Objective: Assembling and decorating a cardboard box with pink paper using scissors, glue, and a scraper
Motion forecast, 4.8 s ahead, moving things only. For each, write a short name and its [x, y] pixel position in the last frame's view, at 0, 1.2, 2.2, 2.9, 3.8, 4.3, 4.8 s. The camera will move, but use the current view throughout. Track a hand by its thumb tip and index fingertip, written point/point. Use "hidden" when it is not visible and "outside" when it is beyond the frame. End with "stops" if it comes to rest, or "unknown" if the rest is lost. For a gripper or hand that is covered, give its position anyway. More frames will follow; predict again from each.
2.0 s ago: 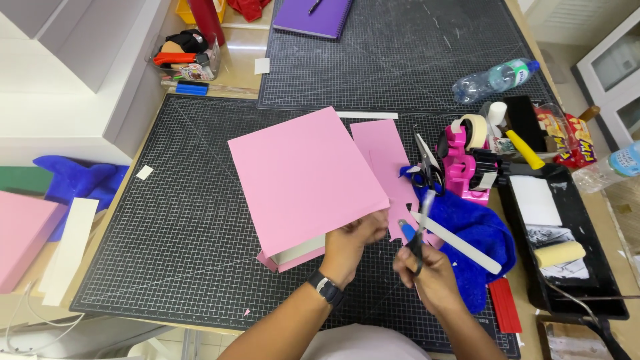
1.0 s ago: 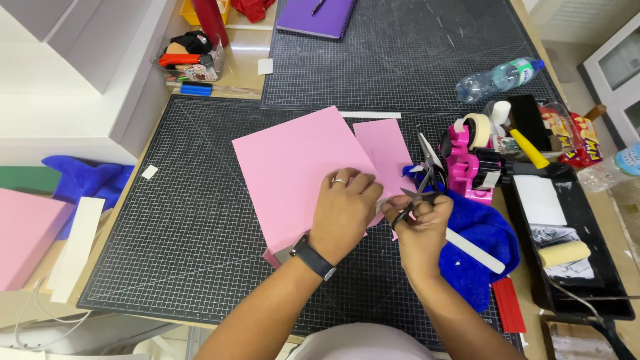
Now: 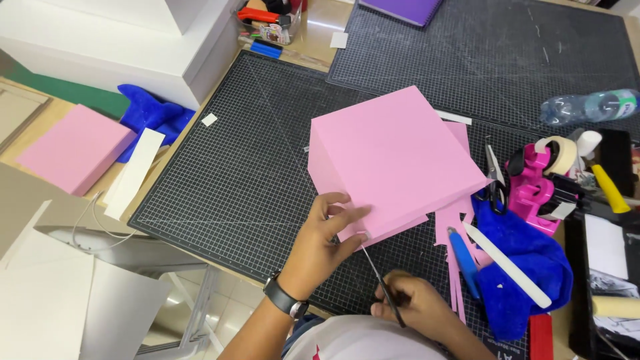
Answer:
black-handled scissors: [384, 286] [393, 282] [394, 280] [436, 234] [461, 252] [390, 282] [387, 282]
left hand: [363, 239]/[369, 212] [363, 239]/[367, 217] [360, 236]/[365, 216] [353, 253]/[359, 247] [386, 244]/[376, 208] [367, 243]/[365, 204] [366, 245]/[361, 196]
right hand: [371, 311]/[378, 303] [386, 302]/[401, 323] [381, 304]/[404, 318] [405, 256]/[414, 261] [427, 271]/[426, 262] [383, 304]/[388, 314] [383, 309]/[390, 318]

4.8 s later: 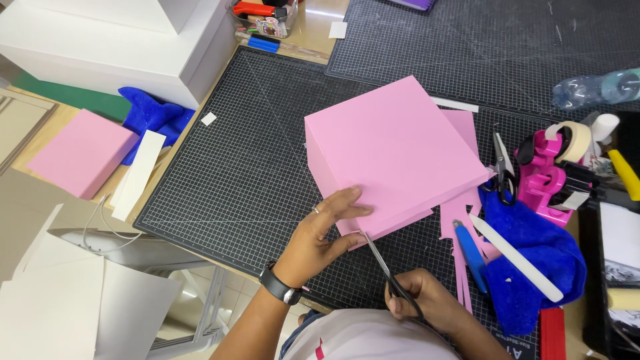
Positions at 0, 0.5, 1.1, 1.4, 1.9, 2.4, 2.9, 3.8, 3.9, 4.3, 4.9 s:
pink paper-covered cardboard box: [391, 158] [391, 158] [391, 158] [390, 157] [392, 158] [392, 155] [379, 152] [372, 201] [374, 200] [374, 200] [374, 186]
black-handled scissors: [391, 277] [391, 277] [391, 276] [424, 270] [439, 266] [450, 267] [512, 282] [491, 277] stops
left hand: [367, 241]/[360, 191] [366, 241]/[360, 194] [365, 241]/[365, 206] [363, 240]/[371, 230] [372, 262]/[375, 227] [381, 223]/[373, 197] [330, 204]/[307, 173] [422, 143]/[457, 117] [447, 198]/[479, 186] [480, 222]/[498, 212] [483, 184]/[510, 145]
right hand: [387, 305]/[395, 313] [384, 303]/[402, 316] [385, 304]/[399, 312] [415, 303]/[439, 300] [427, 297]/[438, 299] [433, 295]/[444, 301] [486, 291]/[511, 314] [492, 307]/[491, 306] [496, 308]/[486, 307] [488, 309]/[483, 307] outside

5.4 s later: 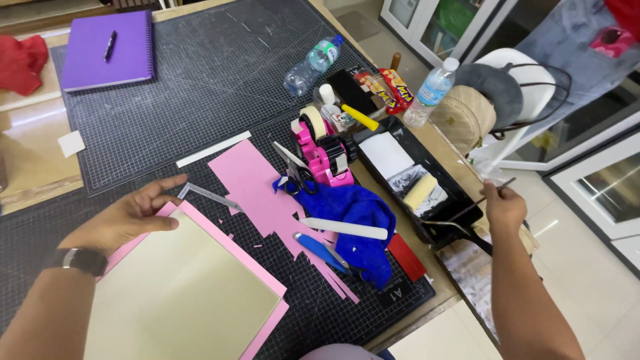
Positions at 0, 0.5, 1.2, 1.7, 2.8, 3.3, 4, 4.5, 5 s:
pink paper-covered cardboard box: [180, 290] [180, 294] [187, 300] [196, 301] [216, 305] [219, 307] [213, 307] stops
long thin brown glue brush: [482, 199] [409, 159] [425, 165] [428, 164] [227, 202] [274, 221] [292, 233] [312, 228] [321, 236]
right hand: [488, 181]/[483, 192] [410, 150]/[411, 159] [417, 160]/[420, 166] [423, 154]/[422, 166] [187, 204]/[191, 214] [242, 222]/[239, 234] [256, 239]/[262, 253] [283, 236]/[293, 258] [291, 243]/[284, 249]

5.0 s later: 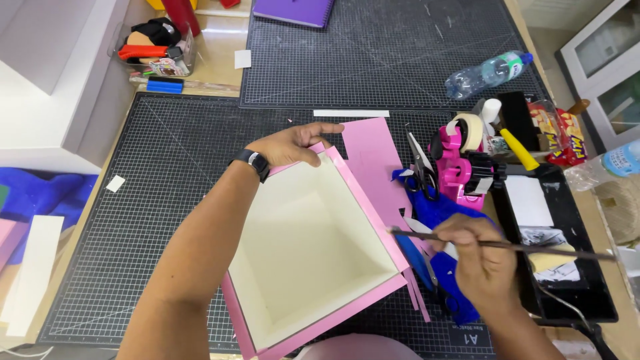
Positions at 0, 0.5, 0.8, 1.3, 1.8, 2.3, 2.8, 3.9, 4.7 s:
long thin brown glue brush: [500, 244] [516, 261] [507, 235] [501, 229] [485, 211] [470, 198] [478, 190] [455, 175] [403, 134]
right hand: [459, 234]/[444, 236] [478, 252]/[462, 265] [478, 225]/[466, 237] [477, 217]/[459, 244] [456, 203]/[442, 227] [444, 195]/[440, 225] [450, 181]/[432, 194] [426, 171]/[417, 198] [376, 138]/[376, 166]

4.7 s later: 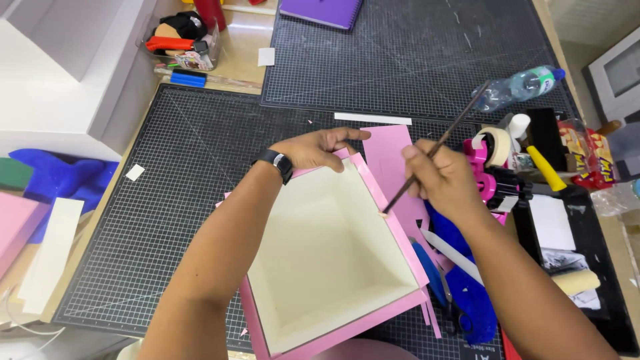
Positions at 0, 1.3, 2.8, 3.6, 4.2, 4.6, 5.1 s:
long thin brown glue brush: [436, 147] [447, 147] [405, 99] [398, 86] [407, 96] [428, 100] [426, 96]
left hand: [342, 171]/[369, 137] [342, 170]/[368, 137] [341, 172]/[368, 132] [341, 171]/[359, 124] stops
right hand: [408, 150]/[405, 177] [418, 146]/[412, 173] [377, 98]/[379, 125] [372, 86]/[374, 113] [378, 95]/[382, 122] [393, 98]/[392, 128] [396, 90]/[391, 119]

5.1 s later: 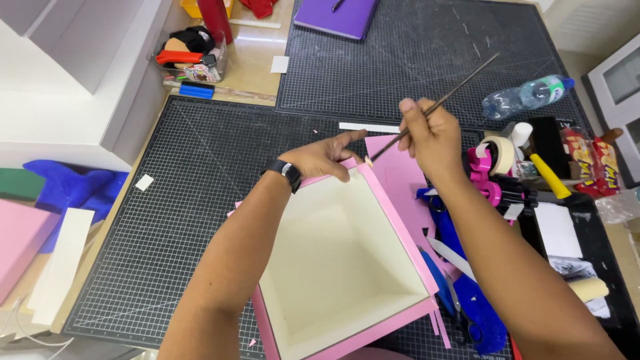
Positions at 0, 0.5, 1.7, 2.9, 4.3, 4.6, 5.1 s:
pink paper-covered cardboard box: [338, 262] [338, 262] [340, 268] [341, 264] [385, 287] stops
long thin brown glue brush: [433, 107] [452, 129] [520, 203] [548, 248] outside [634, 355] outside
left hand: [347, 182]/[368, 136] [348, 183]/[371, 137] [358, 163]/[370, 138] [359, 143]/[375, 136] [408, 159]/[409, 131] outside [455, 357]/[463, 332]
right hand: [404, 102]/[400, 130] [420, 126]/[414, 152] [476, 192]/[466, 212] [507, 232]/[488, 251] outside [605, 334]/[608, 321] [446, 320]/[468, 294]

